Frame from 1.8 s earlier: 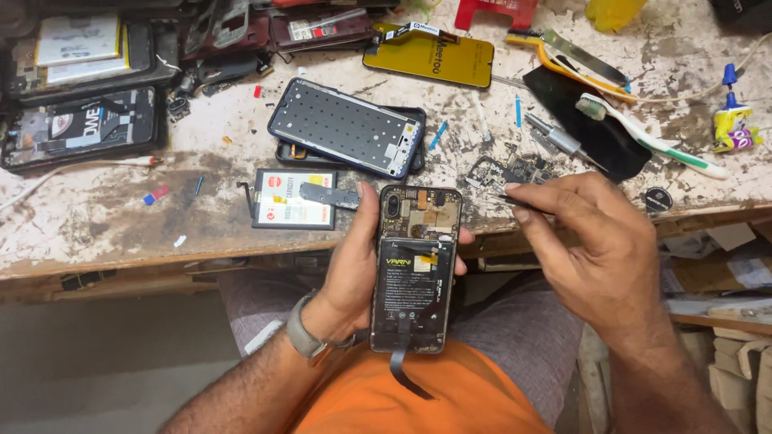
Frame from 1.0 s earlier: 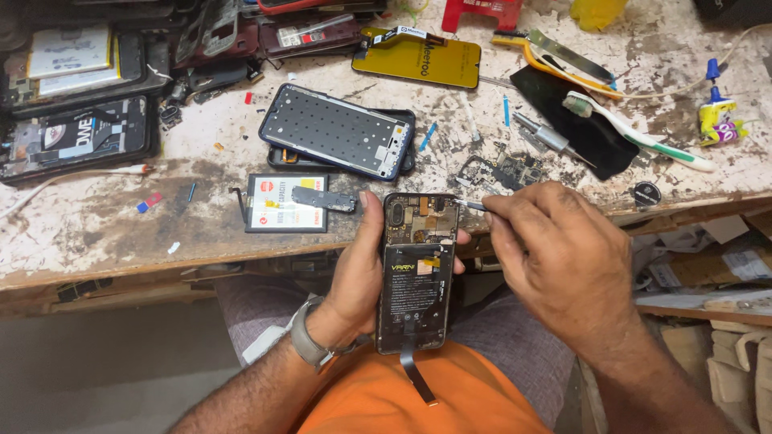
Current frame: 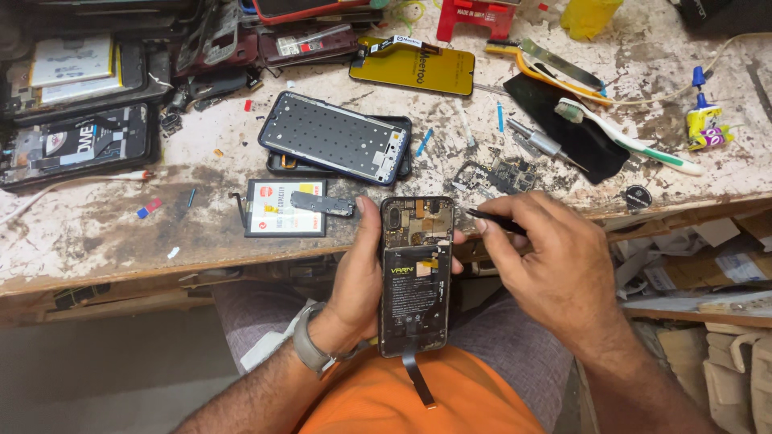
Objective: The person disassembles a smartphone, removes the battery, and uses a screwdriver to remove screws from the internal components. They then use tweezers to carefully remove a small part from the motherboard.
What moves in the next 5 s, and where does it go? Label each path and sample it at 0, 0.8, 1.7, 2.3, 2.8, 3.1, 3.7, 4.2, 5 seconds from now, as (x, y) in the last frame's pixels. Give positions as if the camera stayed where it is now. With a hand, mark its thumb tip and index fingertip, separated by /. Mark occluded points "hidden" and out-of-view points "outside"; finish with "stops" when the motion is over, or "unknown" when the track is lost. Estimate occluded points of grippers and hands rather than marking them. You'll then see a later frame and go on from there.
opened smartphone with exposed battery: (416, 276) (419, 280) (417, 282) (416, 279) (382, 288) (378, 292) (387, 343) (400, 331) (445, 321)
black tweezers: (507, 224) (481, 216) (501, 212) (510, 210) (542, 230) (523, 201) (452, 234) (481, 226) (481, 226)
left hand: (359, 200)/(443, 215) (369, 202)/(450, 221) (377, 206)/(451, 230) (370, 201)/(450, 223) (341, 195)/(412, 200) (318, 201)/(405, 221) (364, 255)/(400, 269) (391, 255)/(416, 284) (468, 263)/(473, 288)
right hand: (486, 227)/(491, 211) (486, 226)/(492, 211) (488, 218)/(484, 201) (492, 221)/(491, 201) (513, 233)/(514, 208) (502, 215)/(500, 192) (467, 252)/(469, 237) (477, 394)/(465, 377) (517, 396)/(517, 382)

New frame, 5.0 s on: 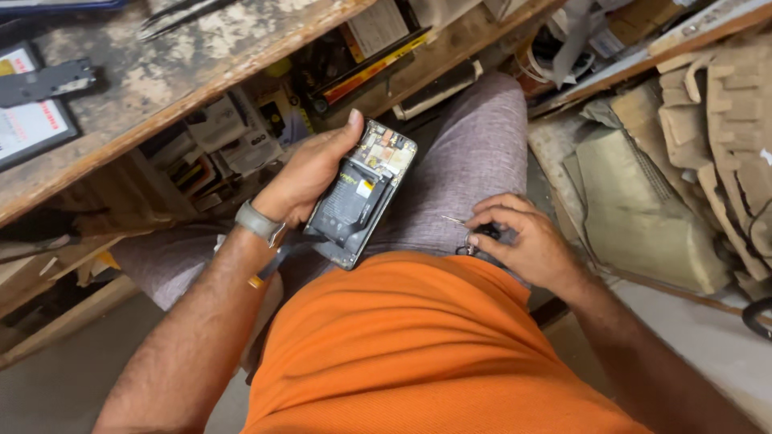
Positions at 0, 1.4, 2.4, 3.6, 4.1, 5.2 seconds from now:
opened smartphone with exposed battery: (361, 194) (388, 207) (405, 213) (417, 221) (410, 221) (411, 225)
key ring with black key and ejector pin: (480, 236) (435, 251) (456, 242) (453, 245) (452, 245) (446, 250)
left hand: (356, 113)/(382, 143) (388, 139)/(415, 171) (432, 164)/(437, 191) (455, 182)/(446, 198) (440, 175)/(447, 198) (442, 181)/(448, 206)
right hand: (474, 241)/(471, 226) (442, 254)/(449, 249) (468, 247)/(470, 245) (467, 247)/(467, 241) (466, 248)/(466, 242) (460, 251)/(460, 245)

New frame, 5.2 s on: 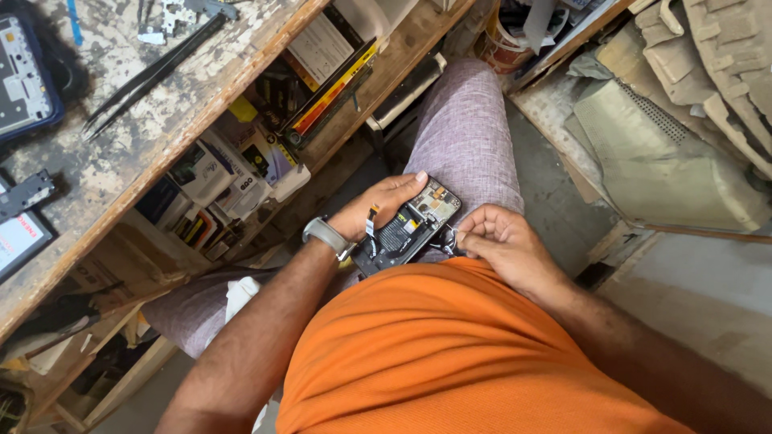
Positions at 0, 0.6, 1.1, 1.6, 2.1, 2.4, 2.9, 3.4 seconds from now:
opened smartphone with exposed battery: (407, 227) (387, 232) (179, 162) (103, 90) (105, 84) (105, 80) (107, 84) (42, 78)
key ring with black key and ejector pin: (449, 241) (443, 256) (371, 276) (371, 276) hidden hidden hidden hidden
left hand: (424, 175)/(439, 198) (396, 173)/(404, 190) (33, 45)/(126, 72) outside outside outside outside outside
right hand: (463, 238)/(462, 233) (454, 243)/(455, 240) (292, 65)/(281, 44) outside outside outside outside outside

